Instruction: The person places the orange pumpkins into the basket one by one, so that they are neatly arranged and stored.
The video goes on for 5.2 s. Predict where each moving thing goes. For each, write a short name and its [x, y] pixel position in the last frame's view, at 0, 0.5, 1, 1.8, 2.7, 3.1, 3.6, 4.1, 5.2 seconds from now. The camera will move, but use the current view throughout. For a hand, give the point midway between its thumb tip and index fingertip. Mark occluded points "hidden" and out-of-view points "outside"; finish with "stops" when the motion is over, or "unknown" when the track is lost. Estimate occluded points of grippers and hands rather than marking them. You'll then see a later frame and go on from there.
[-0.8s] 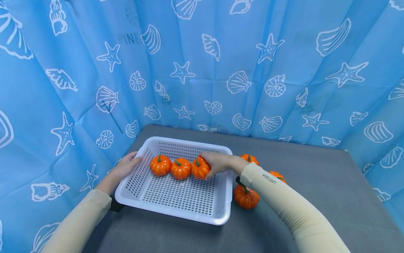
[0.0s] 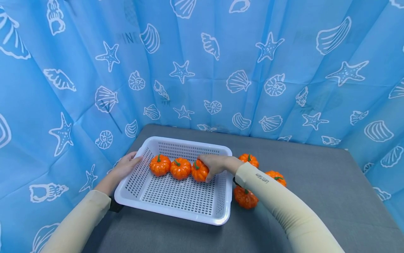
right hand: [204, 170] [204, 170] [205, 170] [206, 168] [213, 153] [235, 142] [269, 152] [282, 168] [279, 182]

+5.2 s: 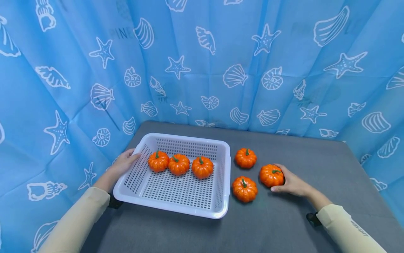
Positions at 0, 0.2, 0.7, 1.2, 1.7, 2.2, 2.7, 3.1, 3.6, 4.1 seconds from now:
small orange pumpkin: [271, 176] [271, 175] [274, 173] [278, 166] [278, 153] [274, 141] [262, 133] [244, 127] [220, 125] [195, 130]
right hand: [277, 176] [276, 175] [278, 171] [283, 165] [284, 152] [278, 140] [265, 132] [247, 126] [223, 125] [197, 130]

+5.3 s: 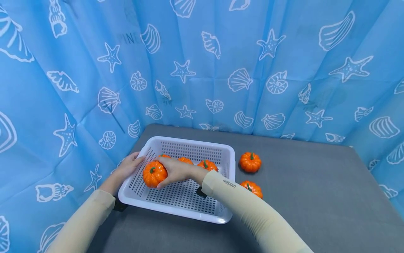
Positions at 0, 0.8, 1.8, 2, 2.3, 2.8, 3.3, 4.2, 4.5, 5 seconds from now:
small orange pumpkin: [155, 174] [154, 190] stops
right hand: [157, 175] [157, 189] [156, 188] [156, 188] [158, 186] [164, 173] [196, 138] [252, 136] [260, 141] [262, 149]

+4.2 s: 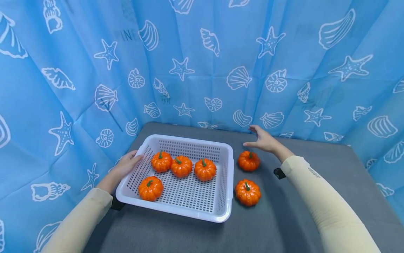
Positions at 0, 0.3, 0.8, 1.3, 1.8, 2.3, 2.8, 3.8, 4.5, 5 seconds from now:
small orange pumpkin: [249, 161] [249, 161] [249, 161] [249, 161] [248, 161] [249, 161] [249, 157] [235, 131] [206, 135] [186, 152]
right hand: [250, 135] [258, 140] [260, 148] [256, 155] [253, 160] [252, 160] [253, 156] [238, 132] [208, 136] [189, 154]

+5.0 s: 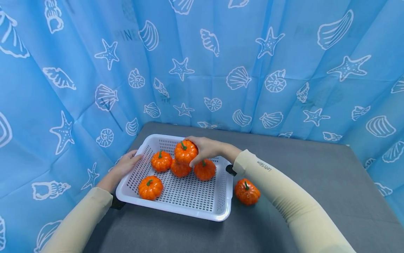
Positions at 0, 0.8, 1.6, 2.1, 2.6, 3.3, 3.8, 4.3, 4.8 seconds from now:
small orange pumpkin: [186, 152] [173, 181] [172, 192] stops
right hand: [189, 153] [177, 181] [176, 191] [176, 191] [178, 191] [181, 181] [195, 162] [229, 140] [249, 153]

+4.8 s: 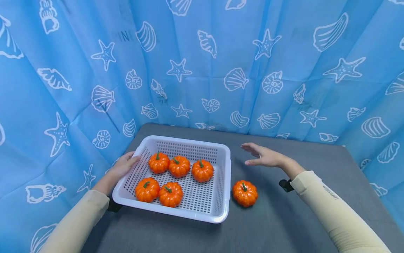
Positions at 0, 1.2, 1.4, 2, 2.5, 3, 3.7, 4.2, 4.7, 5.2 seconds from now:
small orange pumpkin: [245, 193] [245, 193] [245, 193] [245, 191] [251, 182] [257, 156] [228, 148] [208, 158] [201, 172] [198, 185]
right hand: [247, 154] [252, 189] [250, 189] [249, 189] [254, 181] [260, 155] [232, 147] [211, 158] [203, 172] [200, 184]

